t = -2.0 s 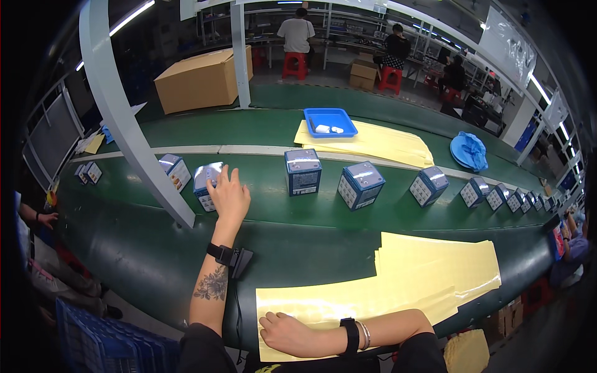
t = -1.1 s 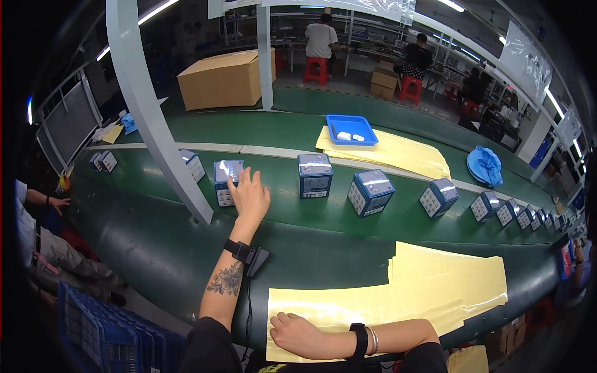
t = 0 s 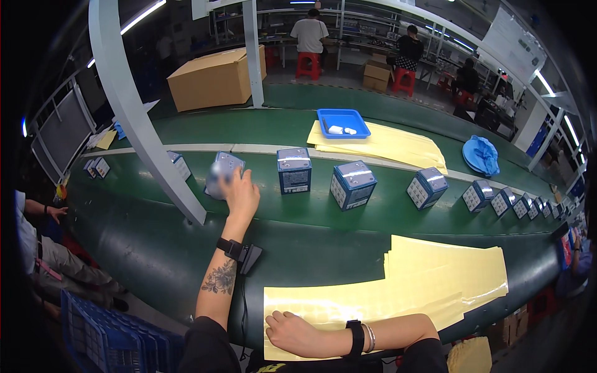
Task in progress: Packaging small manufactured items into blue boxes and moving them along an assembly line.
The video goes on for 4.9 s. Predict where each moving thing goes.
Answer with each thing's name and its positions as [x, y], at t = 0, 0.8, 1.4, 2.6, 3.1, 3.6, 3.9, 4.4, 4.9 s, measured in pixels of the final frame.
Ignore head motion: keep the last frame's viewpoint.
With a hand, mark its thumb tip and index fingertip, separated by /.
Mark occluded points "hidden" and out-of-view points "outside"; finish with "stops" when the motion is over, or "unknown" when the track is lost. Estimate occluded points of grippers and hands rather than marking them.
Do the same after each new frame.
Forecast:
glossy yellow sticker sheet: [354, 306] [354, 306] [368, 302] [376, 309] [375, 303] [376, 319] [376, 319] [376, 319] [366, 317]
small blue product box: [294, 171] [294, 171] [294, 171] [294, 171] [294, 171] [289, 168] [286, 166] [275, 162] [275, 162]
left hand: [251, 185]/[246, 172] [228, 181]/[240, 153] [287, 342]/[292, 325] [297, 360]/[300, 354] [285, 323]/[283, 317] [288, 171]/[283, 164] [277, 157]/[274, 151] [259, 208]/[261, 193] [260, 336]/[260, 327]
right hand: [280, 334]/[282, 333] [293, 336]/[294, 333] [319, 333]/[314, 317] [315, 357]/[308, 340] [315, 344]/[309, 322] [303, 172]/[298, 160] [288, 161]/[286, 151] [316, 267]/[290, 247] [328, 285]/[310, 267]

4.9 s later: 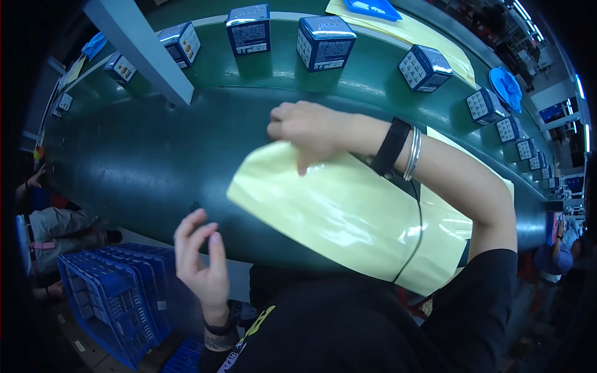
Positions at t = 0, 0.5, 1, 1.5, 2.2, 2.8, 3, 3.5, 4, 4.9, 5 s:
glossy yellow sticker sheet: [350, 213] [281, 121] [289, 178] [280, 183] [288, 189] [322, 190] [322, 190] [322, 190] [322, 190] [313, 199] [315, 201]
small blue product box: [326, 43] [326, 43] [326, 43] [326, 43] [326, 43] [320, 28] [314, 31] stops
left hand: [216, 235]/[215, 224] [314, 251]/[302, 226] [328, 263]/[328, 238] [315, 213]/[313, 196] [308, 202]/[307, 193] [323, 59]/[319, 55] [321, 40]/[315, 35] [316, 35]/[313, 29] [315, 74]/[325, 53] [328, 219]/[331, 206] [330, 222]/[332, 211]
right hand: [304, 167]/[281, 143] [428, 100]/[436, 74] [402, 201]/[421, 177] [330, 198]/[318, 160] [337, 205]/[328, 174] [334, 53]/[330, 25] [326, 43]/[324, 23] [323, 45]/[322, 24] [330, 82]/[325, 53] [347, 219]/[345, 190] [348, 219]/[346, 191]

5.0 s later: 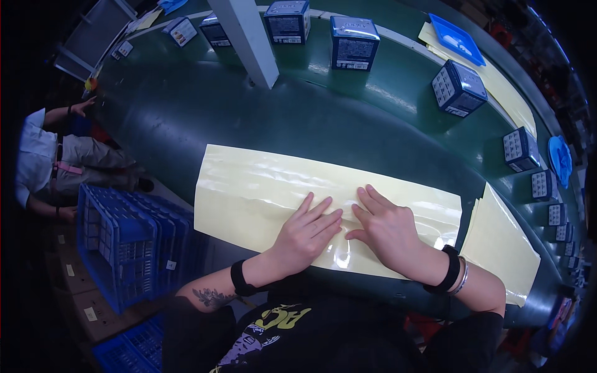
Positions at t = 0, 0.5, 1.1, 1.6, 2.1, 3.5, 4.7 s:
glossy yellow sticker sheet: [325, 207] [341, 211] [367, 221] [370, 225] [357, 215] [367, 213] [373, 216]
small blue product box: [459, 88] [459, 88] [459, 88] [459, 88] [459, 88] [432, 60] [437, 66]
left hand: [333, 231]/[337, 221] [343, 230]/[348, 217] [256, 370]/[248, 369] outside [241, 305]/[231, 275] [440, 70]/[433, 62] [388, 271]/[397, 258]
right hand: [351, 234]/[357, 206] [367, 240]/[374, 211] [399, 255]/[399, 242] [383, 262]/[382, 238] [361, 265]/[363, 240] [433, 68]/[436, 42] [403, 279]/[407, 258]

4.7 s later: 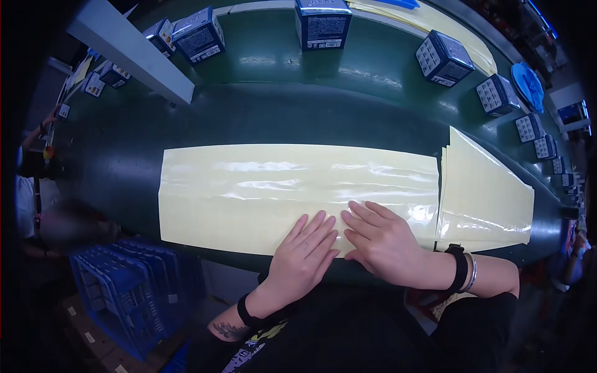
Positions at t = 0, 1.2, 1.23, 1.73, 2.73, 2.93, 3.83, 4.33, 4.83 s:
glossy yellow sticker sheet: [303, 196] [360, 200] stops
small blue product box: [444, 58] [428, 56] [427, 55] [433, 57] [503, 97] stops
left hand: [332, 250]/[337, 234] [433, 117]/[428, 107] [436, 97]/[430, 88] [426, 56]/[424, 49] unknown
right hand: [354, 254]/[350, 231] [436, 73]/[441, 44] [433, 72]/[438, 43] [426, 69]/[434, 45] [447, 133]/[469, 85] [494, 210]/[526, 190] [464, 230]/[463, 231] [436, 203]/[433, 200] [414, 214]/[416, 218]

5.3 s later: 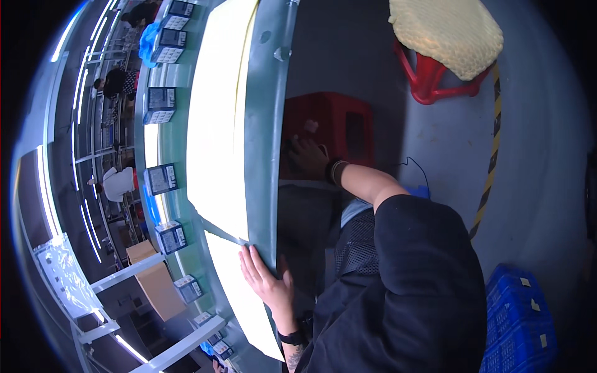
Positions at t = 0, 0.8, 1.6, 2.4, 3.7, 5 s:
glossy yellow sticker sheet: [238, 289] [238, 289] [253, 274] [257, 283] stops
small blue product box: [160, 104] [160, 104] [160, 104] [160, 104] [166, 173] [163, 183]
left hand: [278, 259]/[250, 247] [292, 256]/[259, 238] [272, 280]/[253, 275] [281, 271]/[272, 269] [170, 211]/[167, 212] [160, 175]/[155, 175]
right hand: [295, 165]/[290, 151] [282, 166]/[279, 151] [334, 239]/[332, 228] [284, 260]/[266, 257] [175, 164]/[150, 171] [180, 159]/[163, 161]

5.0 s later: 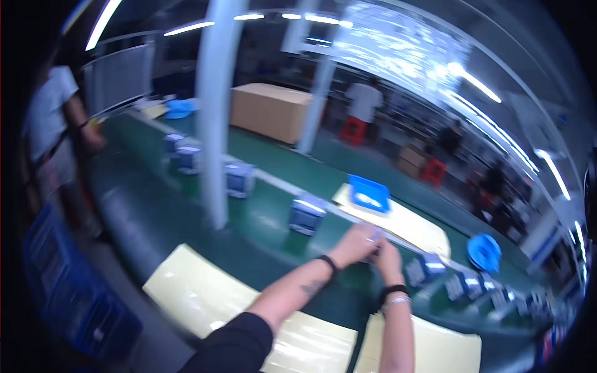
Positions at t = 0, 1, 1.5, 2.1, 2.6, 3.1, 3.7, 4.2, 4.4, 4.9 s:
small blue product box: [371, 246] [346, 235] stops
left hand: [380, 247]/[383, 240] [321, 363]/[333, 360] [306, 317]/[330, 320] [307, 278]/[342, 270] [324, 205]/[349, 207] [325, 204]/[349, 204] [264, 178]/[279, 180] [250, 178]/[259, 175] [256, 179]/[263, 176] [272, 180]/[278, 180]
right hand: [374, 257]/[383, 238] [303, 365]/[301, 342] [304, 309]/[277, 314] [326, 256]/[305, 262] [334, 219]/[311, 217] [338, 201]/[322, 192] [316, 213]/[318, 202] [255, 237]/[263, 225] [256, 236]/[264, 230] [272, 245]/[279, 241]

